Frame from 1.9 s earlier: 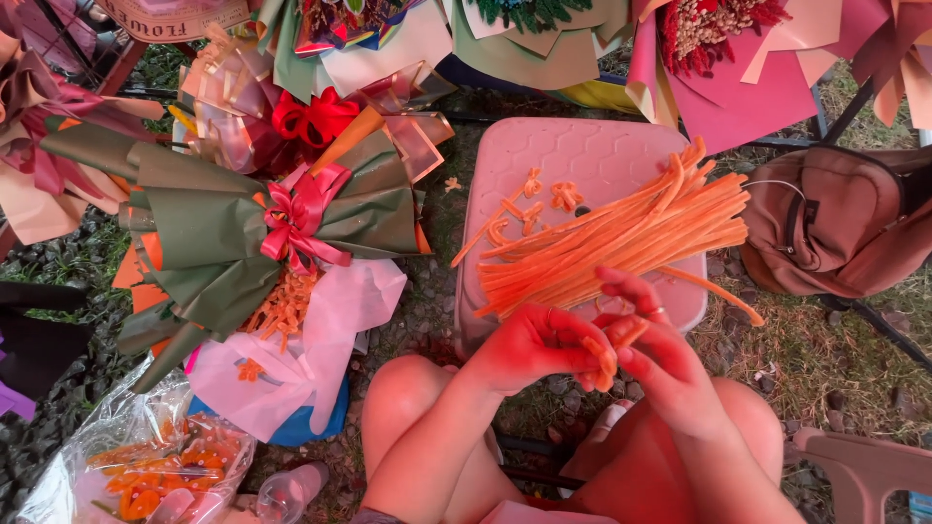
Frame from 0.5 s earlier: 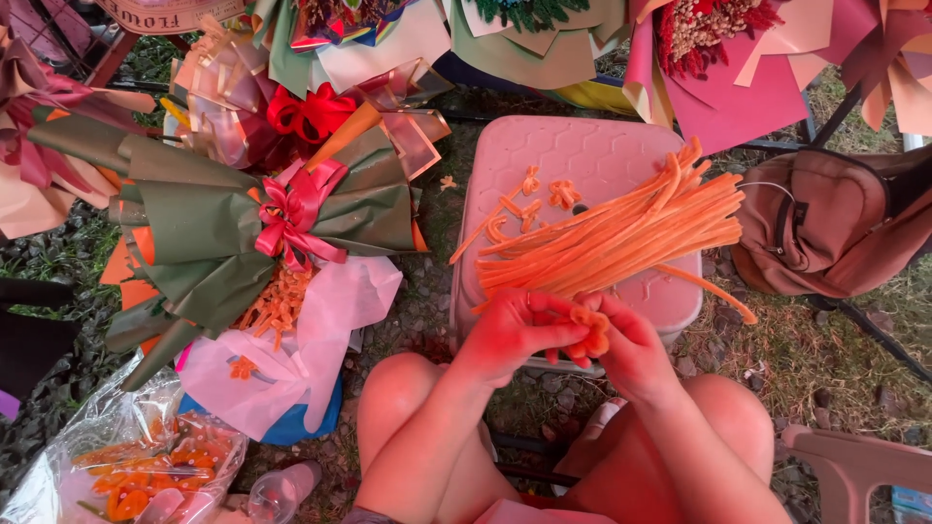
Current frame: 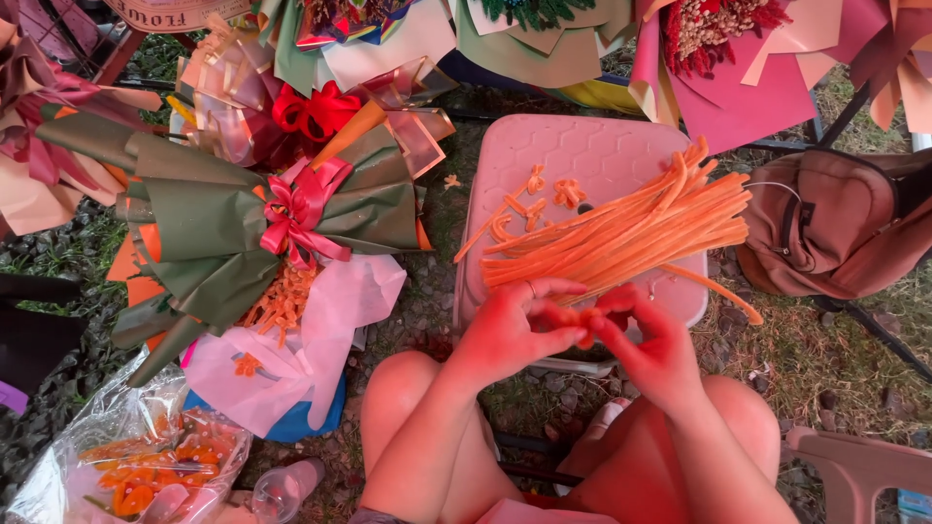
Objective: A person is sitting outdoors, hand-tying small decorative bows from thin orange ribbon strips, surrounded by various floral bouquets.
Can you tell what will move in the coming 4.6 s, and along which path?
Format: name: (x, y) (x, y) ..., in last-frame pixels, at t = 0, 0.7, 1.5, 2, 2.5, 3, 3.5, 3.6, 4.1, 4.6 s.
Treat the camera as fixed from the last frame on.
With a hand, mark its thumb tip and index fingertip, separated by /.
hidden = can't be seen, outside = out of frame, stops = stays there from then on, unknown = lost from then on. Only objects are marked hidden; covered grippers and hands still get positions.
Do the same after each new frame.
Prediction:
orange pipe-cleaner flower: (585, 322) (595, 295) (562, 273) (608, 194) (594, 191) (584, 188) stops
orange pipe cleaner: hidden hidden hidden hidden hidden hidden hidden hidden (773, 230) (738, 203)
left hand: (582, 335)/(585, 280) (599, 305)/(591, 287) (549, 266)/(556, 252) (606, 175)/(596, 196) (603, 186)/(591, 185) (638, 244)/(621, 230) (611, 239)/(612, 229) (613, 244)/(614, 234) (603, 239)/(596, 227) (596, 190)/(607, 213)
right hand: (595, 321)/(596, 308) (596, 308)/(605, 314) (717, 248)/(711, 243) (712, 250)/(704, 247) (716, 242)/(709, 240) (731, 236)/(723, 234) (662, 224)/(666, 223) (663, 223)/(672, 229) (744, 222)/(729, 228) (829, 232)/(826, 233)

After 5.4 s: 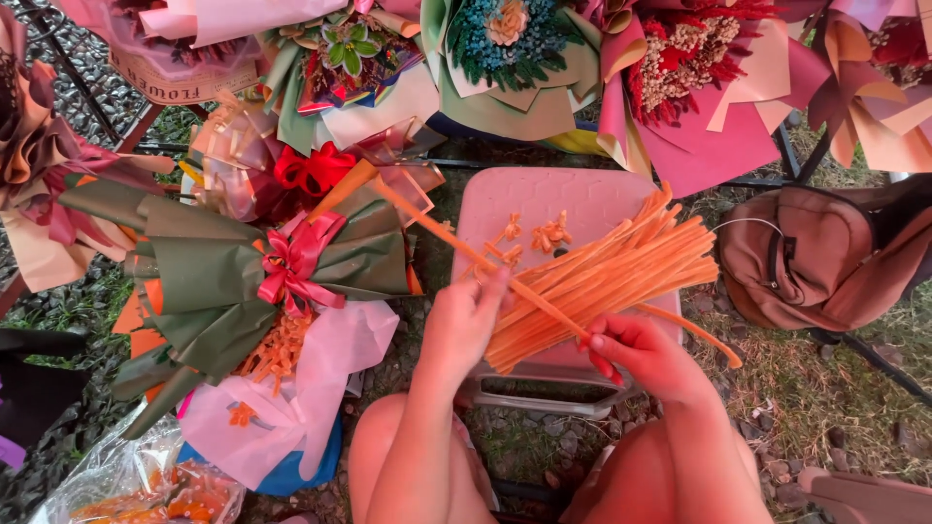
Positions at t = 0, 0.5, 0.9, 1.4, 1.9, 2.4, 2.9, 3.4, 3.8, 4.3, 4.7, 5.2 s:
orange pipe cleaner: (488, 266) (485, 342) (473, 383) (619, 330) (606, 342) (600, 351) (600, 343) (600, 431) (593, 344) (574, 403) (610, 428) (581, 331)
left hand: (505, 275)/(514, 308) (566, 352)/(589, 342) (585, 363)/(595, 339) (610, 360)/(615, 327) (606, 360)/(607, 335) (592, 357)/(589, 353) (585, 355)/(590, 350) (607, 406)/(610, 407) (589, 358)/(574, 367) (601, 359)/(604, 360) (611, 386)/(619, 378) (585, 332)/(578, 343)
right hand: (590, 340)/(588, 353) (610, 355)/(607, 370) (628, 364)/(620, 375) (627, 338)/(618, 353) (607, 347)/(607, 352) (607, 359)/(603, 358) (606, 346)/(603, 344) (624, 391)/(614, 396) (594, 344)/(599, 356) (607, 344)/(611, 359) (613, 365)/(616, 369) (597, 352)/(589, 348)

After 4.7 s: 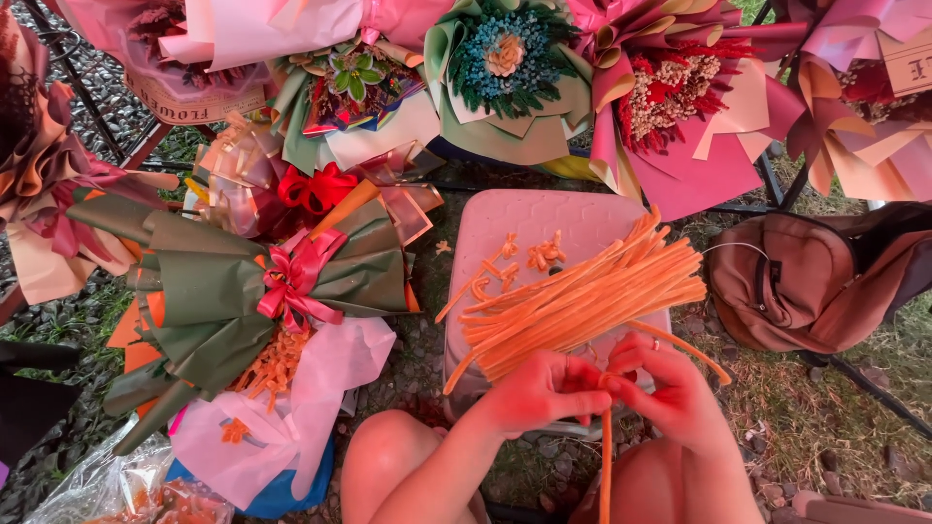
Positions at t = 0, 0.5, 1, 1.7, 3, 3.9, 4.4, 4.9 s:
orange pipe cleaner: (606, 444) (577, 349) (584, 349) (592, 358) (591, 349) (623, 374) (601, 341) (607, 361)
left hand: (607, 403)/(614, 396) (581, 349)/(575, 360) (585, 350)/(586, 342) (592, 366)/(589, 352) (589, 353)/(592, 349) (581, 346)/(591, 321) (593, 349)/(603, 331) (602, 353)/(606, 341)
right hand: (608, 382)/(612, 386) (593, 371)/(585, 366) (598, 367)/(593, 363) (602, 370)/(599, 370) (599, 364)/(593, 364) (623, 348)/(614, 328) (607, 352)/(607, 341) (606, 353)/(611, 351)

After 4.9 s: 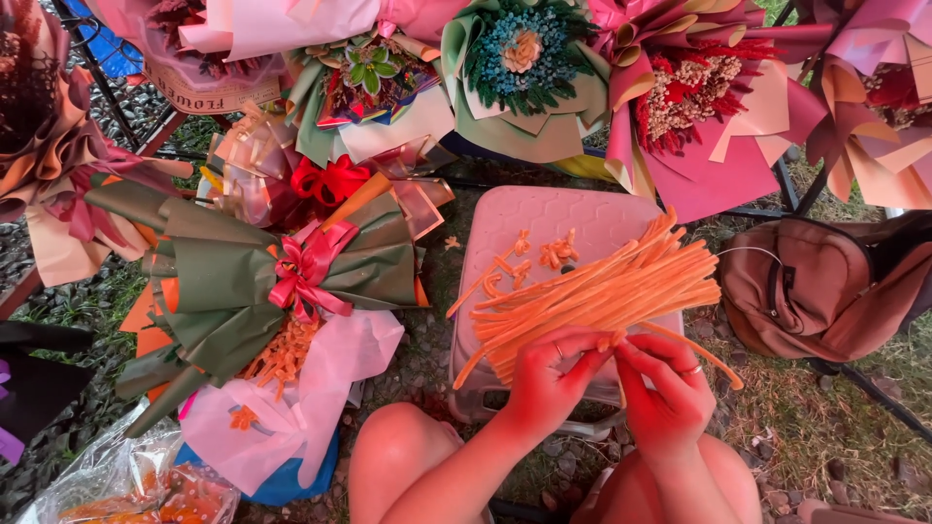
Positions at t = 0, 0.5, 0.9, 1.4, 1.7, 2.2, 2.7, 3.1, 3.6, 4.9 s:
orange pipe cleaner: (617, 357) (574, 402) (568, 422) (617, 371) (591, 439) (633, 378) (595, 429) (596, 436) (598, 422) (596, 347)
left hand: (613, 348)/(618, 337) (605, 368)/(618, 359) (610, 392)/(617, 391) (617, 374)/(609, 376) (632, 409)/(639, 406) (633, 379)/(616, 383) (628, 393)/(631, 388) (630, 409)/(636, 412) (625, 383)/(625, 379) (593, 352)/(592, 351)
right hand: (616, 349)/(622, 347) (636, 367)/(630, 359) (636, 388)/(622, 383) (632, 370)/(629, 369) (655, 400)/(645, 403) (636, 375)/(634, 379) (643, 386)/(633, 378) (649, 400)/(643, 394) (645, 393)/(628, 362) (609, 365)/(602, 362)

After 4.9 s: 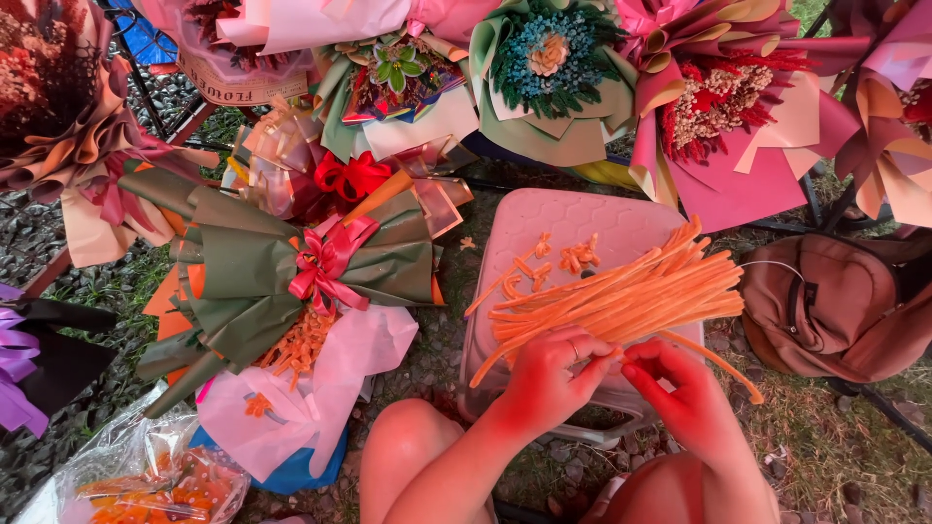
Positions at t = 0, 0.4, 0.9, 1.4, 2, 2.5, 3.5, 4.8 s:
orange pipe cleaner: (617, 352) (616, 352) (640, 343) (635, 333) (618, 341) (626, 337) (600, 412) (629, 369)
left hand: (616, 356)/(615, 355) (612, 358)/(617, 347) (611, 359)/(624, 346) (625, 348)/(629, 335) (620, 347)/(623, 336) (621, 351)/(624, 336) (621, 374)/(629, 369) (632, 374)/(628, 366)
right hand: (628, 371)/(622, 368) (631, 371)/(623, 369) (655, 348)/(657, 347) (654, 342)/(641, 324) (625, 351)/(627, 323) (627, 356)/(636, 350) (638, 360)/(636, 378) (642, 368)/(637, 371)

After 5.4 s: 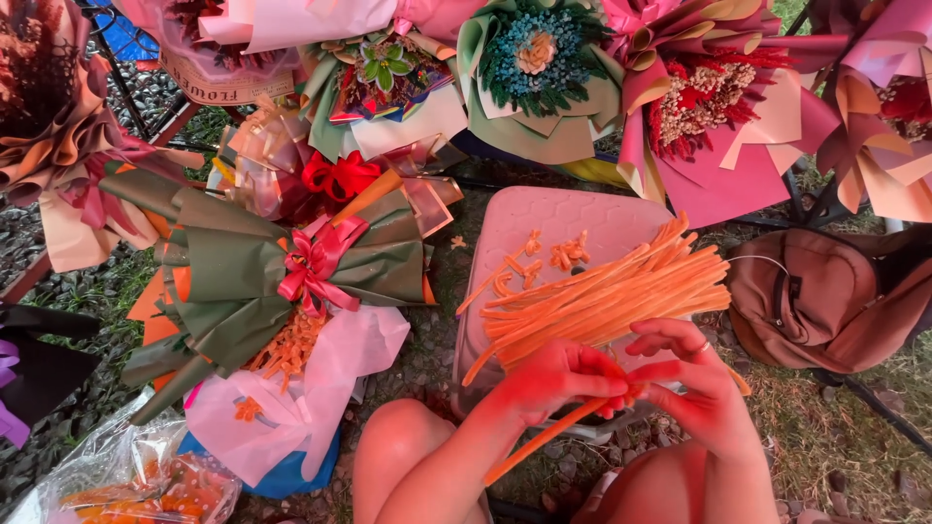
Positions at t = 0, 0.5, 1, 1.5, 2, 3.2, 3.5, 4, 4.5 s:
orange pipe cleaner: (585, 409) (634, 372) (585, 392) (611, 335) (616, 381) (689, 360) (680, 348) (644, 321) (642, 321)
left hand: (622, 391)/(628, 389) (633, 375)/(630, 367) (618, 367)/(627, 360) (606, 337)/(609, 332) (600, 334)/(600, 323) (606, 335)/(609, 327) (603, 335)/(602, 329) stops
right hand: (639, 393)/(632, 386) (641, 368)/(639, 369) (646, 362)/(641, 343) (608, 352)/(604, 345) (609, 362)/(606, 355) (645, 350)/(642, 349) (647, 355)/(650, 346) (625, 358)/(630, 347) (624, 349)/(637, 341)

